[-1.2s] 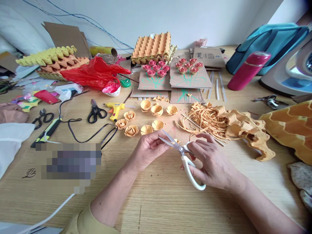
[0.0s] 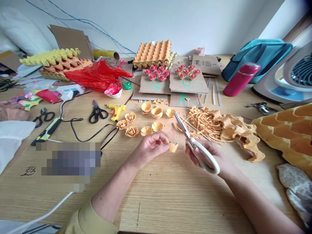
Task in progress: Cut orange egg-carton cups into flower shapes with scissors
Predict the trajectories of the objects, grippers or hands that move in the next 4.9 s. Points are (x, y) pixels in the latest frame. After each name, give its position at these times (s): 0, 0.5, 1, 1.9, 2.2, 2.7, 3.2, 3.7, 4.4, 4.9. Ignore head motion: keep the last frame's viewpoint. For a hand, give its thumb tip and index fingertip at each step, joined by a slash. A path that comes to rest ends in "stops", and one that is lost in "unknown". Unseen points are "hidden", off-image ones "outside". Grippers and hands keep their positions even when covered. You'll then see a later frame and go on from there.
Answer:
white-handled scissors: (194, 144) (195, 137) (190, 138) (195, 136) (197, 136) (198, 137) (187, 145) (180, 150) stops
orange egg-carton cup: (173, 148) (172, 148) (173, 156) (175, 146) (176, 145) (177, 144) (165, 134) (162, 133) (165, 136) (164, 136)
left hand: (170, 146)/(167, 148) (173, 147)/(169, 148) (181, 156)/(177, 148) (178, 152)/(178, 140) (180, 154)/(180, 143) (178, 152)/(182, 146) (168, 139)/(166, 138) (166, 138)/(164, 137) (173, 144)/(171, 145) (173, 144)/(173, 143)
right hand: (192, 150)/(188, 157) (191, 143)/(187, 148) (179, 155)/(179, 145) (181, 150)/(184, 142) (181, 150)/(186, 142) (181, 151)/(186, 143) (180, 155)/(185, 152) (176, 160)/(184, 157) (177, 163)/(181, 162) (176, 163)/(180, 162)

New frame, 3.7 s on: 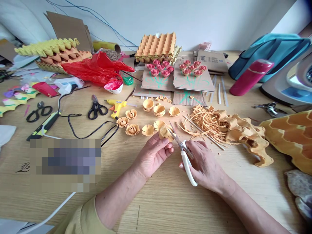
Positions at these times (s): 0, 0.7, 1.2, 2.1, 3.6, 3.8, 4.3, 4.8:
white-handled scissors: (183, 151) (185, 155) (185, 154) (186, 155) (192, 146) (194, 143) (196, 148) (189, 151)
orange egg-carton cup: (166, 133) (168, 137) (167, 137) (167, 135) (176, 161) (175, 155) (175, 152) (171, 140)
left hand: (170, 140)/(167, 138) (178, 146)/(175, 147) (178, 146)/(177, 145) (171, 142)/(170, 140) (182, 154)/(179, 146) (177, 150)/(178, 138) (175, 147)/(180, 139) (172, 139)/(169, 137)
right hand: (178, 162)/(187, 160) (180, 167)/(184, 165) (180, 166)/(184, 164) (181, 165)/(185, 165) (181, 166)/(183, 154) (189, 157)/(185, 155) (199, 147)/(188, 161) (187, 157)/(195, 161)

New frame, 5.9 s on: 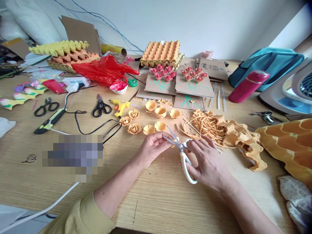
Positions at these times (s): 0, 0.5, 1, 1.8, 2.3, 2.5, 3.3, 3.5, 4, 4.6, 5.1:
white-handled scissors: (183, 150) (184, 154) (184, 155) (188, 149) (194, 140) (202, 135) (198, 142) (193, 146) (192, 155) (184, 156) (184, 156)
orange egg-carton cup: (175, 142) (175, 144) (174, 144) (171, 146) (177, 153) (177, 151) (175, 146) (170, 139) (171, 142) (166, 135) (168, 139)
left hand: (175, 143)/(174, 142) (176, 144)/(177, 144) (175, 144)/(176, 144) (173, 146)/(170, 145) (182, 164)/(179, 148) (181, 162)/(181, 144) (179, 151)/(178, 133) (173, 145)/(172, 129) (172, 148)/(176, 134) (169, 141)/(166, 131) (174, 145)/(169, 137)
right hand: (182, 159)/(186, 155) (183, 163)/(188, 162) (184, 164)/(192, 166) (183, 158)/(190, 161) (181, 156)/(183, 146) (186, 151)/(188, 142) (181, 157)/(186, 148) (187, 156)/(184, 156) (196, 152)/(183, 167) (181, 163)/(180, 167) (181, 165)/(181, 166)

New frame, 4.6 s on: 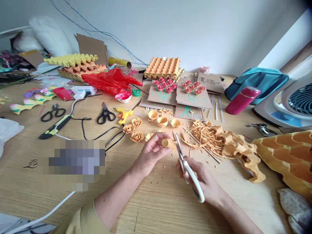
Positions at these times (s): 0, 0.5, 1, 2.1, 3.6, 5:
white-handled scissors: (185, 164) (185, 165) (186, 165) (186, 168) (201, 149) (193, 154)
orange egg-carton cup: (169, 144) (171, 147) (170, 147) (170, 144) (178, 153) (177, 157)
left hand: (172, 150)/(169, 140) (177, 153)/(171, 145) (176, 152)/(172, 144) (173, 152)/(169, 138) (180, 161)/(181, 143) (177, 156)/(175, 157)
right hand: (183, 172)/(181, 176) (183, 174)/(183, 175) (185, 174)/(183, 177) (181, 176)/(183, 178) (186, 164)/(186, 153) (188, 160)/(188, 169)

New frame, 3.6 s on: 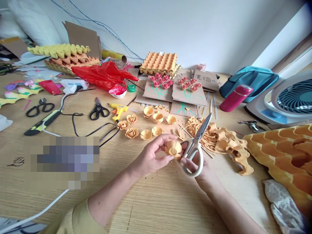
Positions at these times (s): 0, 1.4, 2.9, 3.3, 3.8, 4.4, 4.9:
white-handled scissors: (195, 144) (188, 150) (177, 155) (178, 155) (178, 156) stops
orange egg-carton cup: (173, 149) (172, 153) (167, 144) (169, 147) stops
left hand: (175, 157)/(177, 139) (172, 151)/(170, 153) (169, 142)/(168, 143) (171, 146)/(171, 147) stops
right hand: (181, 159)/(181, 149) (183, 156)/(182, 165) (176, 162)/(180, 160) (176, 163)/(181, 161) (175, 165)/(180, 160) (176, 168)/(179, 162) (177, 167)/(181, 163)

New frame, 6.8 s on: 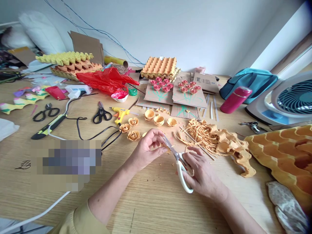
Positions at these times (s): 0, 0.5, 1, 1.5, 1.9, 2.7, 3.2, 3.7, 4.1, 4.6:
white-handled scissors: (179, 161) (192, 147) (192, 148) (195, 149) (186, 156) (180, 160) stops
orange egg-carton cup: (169, 150) (171, 157) (173, 162) (175, 153) (166, 141) (164, 141) (165, 143) (167, 145) (167, 144) (166, 143)
left hand: (169, 148)/(163, 138) (174, 157)/(172, 140) (178, 174)/(180, 147) (178, 162)/(178, 143) (168, 148)/(166, 132) (167, 145)/(164, 133) (171, 149)/(167, 139) (173, 151)/(168, 141) (174, 151)/(168, 138) (171, 149)/(165, 134)
right hand: (178, 168)/(186, 172) (181, 161)/(183, 155) (179, 163)/(182, 154) (179, 161)/(184, 153) (185, 158)/(179, 167) (175, 165)/(178, 171) (175, 168)/(178, 172) (175, 170)/(176, 170) (175, 170)/(179, 172) (177, 170)/(180, 172)

